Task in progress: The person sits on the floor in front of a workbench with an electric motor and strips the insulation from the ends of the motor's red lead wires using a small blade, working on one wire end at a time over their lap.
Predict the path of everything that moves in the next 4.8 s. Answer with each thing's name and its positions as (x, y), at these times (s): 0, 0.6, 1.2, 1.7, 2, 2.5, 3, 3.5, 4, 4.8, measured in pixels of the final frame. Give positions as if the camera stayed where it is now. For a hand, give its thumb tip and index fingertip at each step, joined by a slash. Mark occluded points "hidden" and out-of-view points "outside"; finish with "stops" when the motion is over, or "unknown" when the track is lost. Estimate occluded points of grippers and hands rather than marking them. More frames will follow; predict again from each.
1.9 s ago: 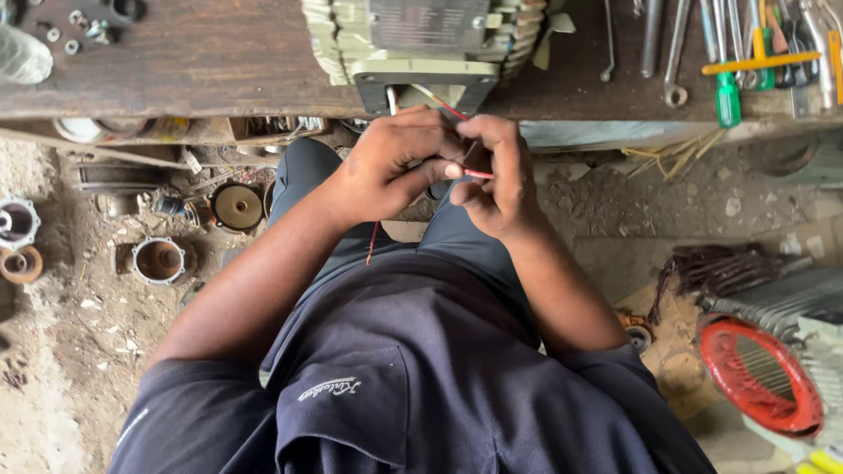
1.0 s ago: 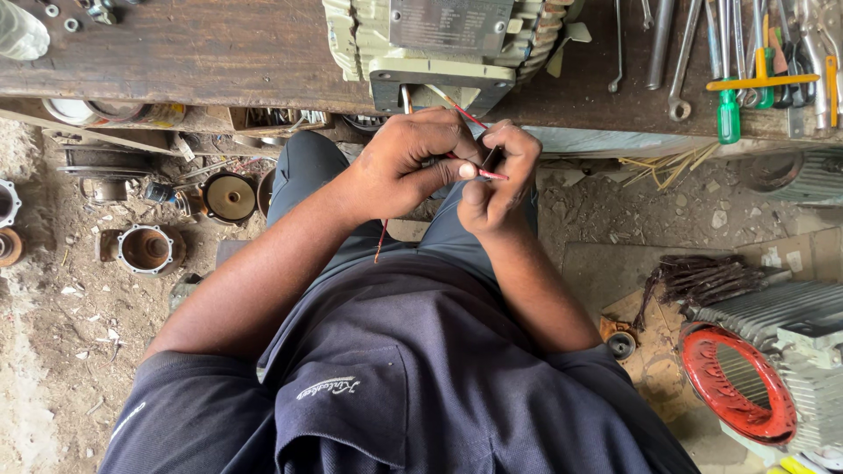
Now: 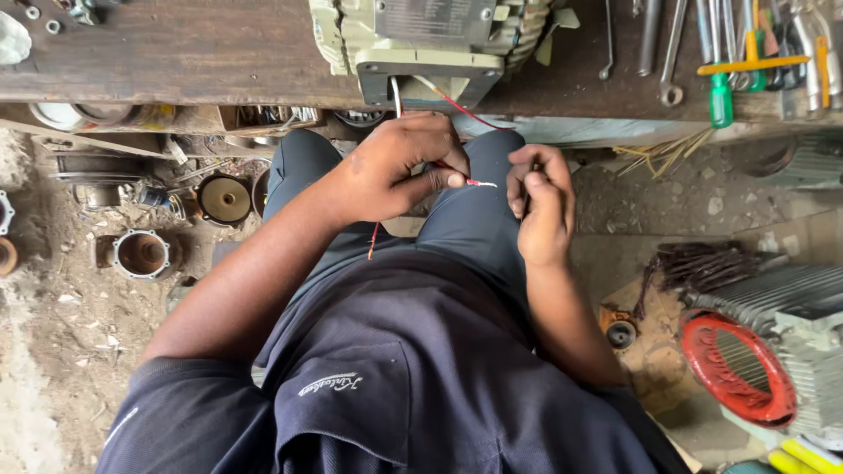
red lead wire with white sleeve: (439, 162) (446, 165) (452, 162) (441, 176) (442, 177) (450, 170) (447, 177) (447, 184) (456, 167) (459, 171)
red lead wire with yellowish sleeve: (378, 222) (386, 224) (393, 219) (386, 221) (390, 224) (394, 216) (407, 220) (397, 221) (413, 210) (407, 214)
small dark blade: (531, 175) (487, 207) (497, 191) (549, 228) (527, 219) (481, 202) (507, 192) (505, 228) (494, 191) (496, 189)
left hand: (459, 185)/(459, 174) (472, 184)/(471, 172) (477, 185)/(477, 172) (461, 198)/(461, 184) (466, 197)/(468, 182) (468, 188)/(474, 173) (452, 204)/(467, 188) (455, 205)/(462, 189) (466, 192)/(470, 183) (470, 191)/(470, 184)
right hand: (539, 183)/(522, 168) (491, 187)/(494, 171) (505, 184)/(513, 190) (532, 228)/(533, 221) (494, 211)/(508, 192) (493, 189)/(498, 182) (493, 208)/(489, 219) (509, 228)/(495, 227) (510, 189)/(510, 169) (478, 213)/(513, 190)

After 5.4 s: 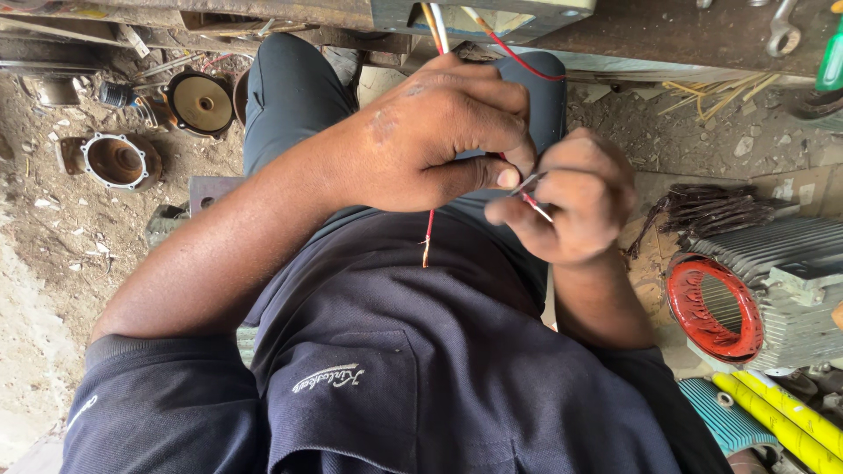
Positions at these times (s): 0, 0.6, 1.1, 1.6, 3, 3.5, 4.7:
red lead wire with white sleeve: (499, 154) (493, 85) (518, 134) (517, 143) (508, 92) (462, 51) (435, 41)
red lead wire with yellowish sleeve: (432, 211) (418, 199) (441, 213) (433, 215) (433, 185) hidden hidden
small dark blade: (528, 183) (597, 185) (646, 186) (647, 173) (582, 138) hidden hidden
left hand: (506, 186)/(511, 177) (540, 145)/(543, 135) (538, 163)/(540, 150) (526, 183)/(530, 160) (516, 119)/(506, 101) (475, 73)/(476, 57) (454, 58)/(462, 41)
right hand: (493, 210)/(543, 180) (635, 199)/(654, 192) (649, 198)/(651, 195) (628, 169)/(672, 146) (543, 112)/(554, 109) (486, 73)/(486, 63) (404, 94)/(399, 94)

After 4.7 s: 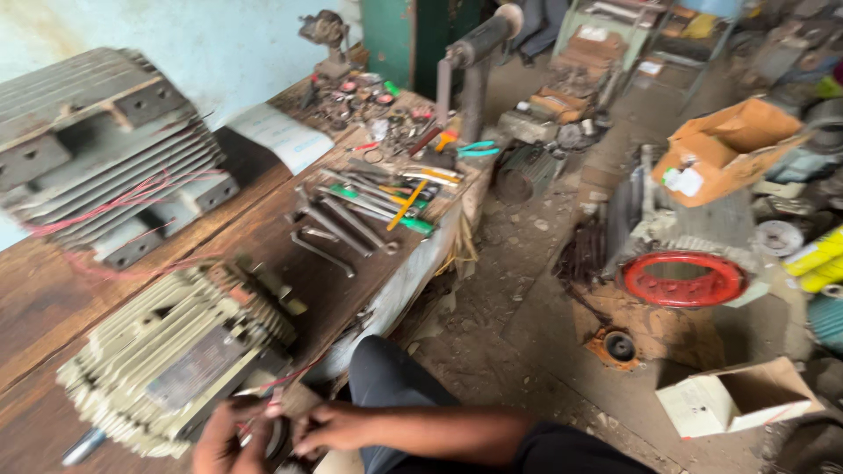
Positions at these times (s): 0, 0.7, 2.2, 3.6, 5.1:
red lead wire with white sleeve: (257, 411) (318, 400) (325, 412) (320, 409) (315, 398)
red lead wire with yellowish sleeve: hidden (305, 388) (305, 388) (305, 388) (329, 426)
small dark blade: hidden hidden (369, 450) (365, 459) (399, 354)
blue-tinted motor shaft: (84, 445) (84, 445) (112, 421) (105, 428) (89, 443)
left hand: (275, 405)/(268, 396) (137, 458)/(46, 461) (166, 425)/(138, 428) (157, 413)/(121, 417) (329, 391)/(330, 375)
right hand: (278, 448)/(279, 452) (336, 417)/(328, 401) (354, 473)/(357, 455) outside/(349, 460) (382, 367)/(373, 348)

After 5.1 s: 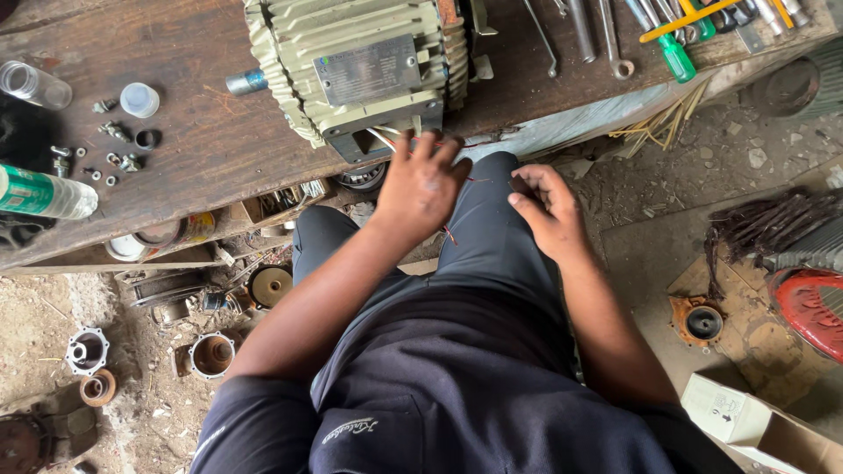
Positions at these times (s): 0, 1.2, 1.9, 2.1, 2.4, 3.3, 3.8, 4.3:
red lead wire with yellowish sleeve: (435, 211) (436, 219) (437, 229) (433, 231) (428, 235) (421, 243) (417, 243) (412, 245)
small dark blade: (533, 194) (492, 179) (481, 159) (628, 159) (586, 159) (467, 157) (547, 145) hidden
right hand: (509, 193)/(513, 170) (487, 182)/(494, 167) (490, 164)/(497, 158) (653, 108)/(664, 115) (534, 162)/(538, 155) (484, 160)/(492, 153) (552, 145)/(557, 141) (482, 166)/(477, 150)

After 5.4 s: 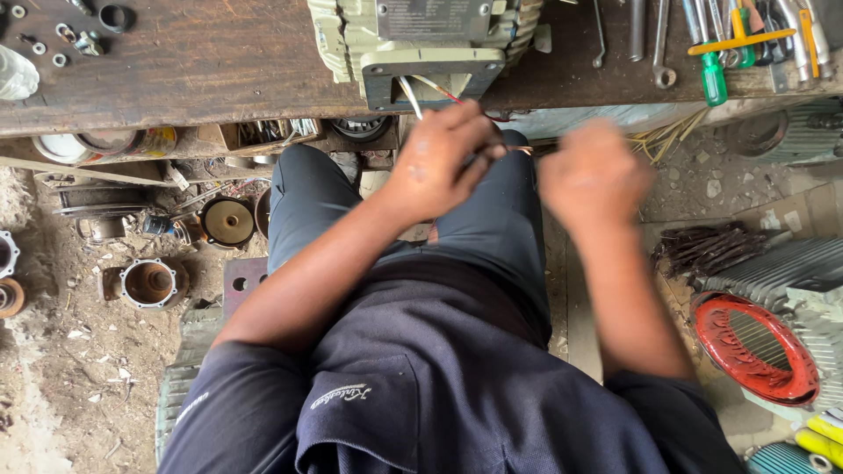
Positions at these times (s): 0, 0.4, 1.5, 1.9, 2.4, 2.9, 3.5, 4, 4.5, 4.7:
red lead wire with white sleeve: (468, 147) (463, 150) (445, 160) (454, 147) (454, 147) (444, 148) hidden hidden (455, 149) (452, 149)
red lead wire with yellowish sleeve: (432, 217) (415, 217) (434, 198) (439, 161) (444, 172) (460, 160) (465, 138) (469, 147) stops
small dark blade: hidden (620, 176) (563, 219) hidden hidden hidden hidden hidden hidden hidden
left hand: (498, 155)/(491, 146) (483, 162)/(479, 152) (458, 205)/(466, 189) (421, 184)/(407, 145) (432, 205)/(455, 188) (476, 192)/(483, 178) (493, 162)/(506, 156) (483, 181)/(498, 163) (494, 182)/(500, 172) (487, 184)/(501, 173)
right hand: (570, 153)/(576, 154) (603, 163)/(608, 161) (528, 213)/(528, 206) (454, 203)/(460, 201) (541, 145)/(547, 148) outside (513, 168)/(515, 156) (533, 168)/(511, 172) (513, 184)/(521, 183) (525, 177)/(516, 177)

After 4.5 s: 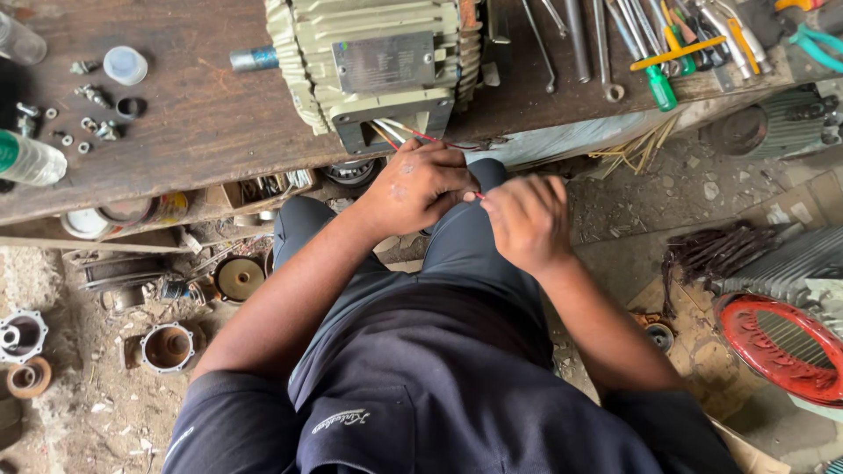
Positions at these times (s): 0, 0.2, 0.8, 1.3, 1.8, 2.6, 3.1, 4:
red lead wire with yellowish sleeve: (445, 176) (446, 179) (442, 180) (442, 183) (442, 185) (440, 186) (427, 193) (430, 206)
left hand: (468, 203)/(472, 193) (463, 206)/(473, 194) (470, 203)/(469, 193) (463, 207)/(471, 196) (458, 213)/(467, 200) (456, 213)/(465, 200) (449, 223)/(456, 211) (449, 206)/(452, 196)
right hand: (487, 203)/(495, 202) (500, 197)/(493, 198) (485, 204)/(492, 193) (482, 224)/(504, 192) (490, 220)/(479, 215) (499, 215)/(487, 233) (485, 227)/(480, 232) (466, 203)/(469, 200)

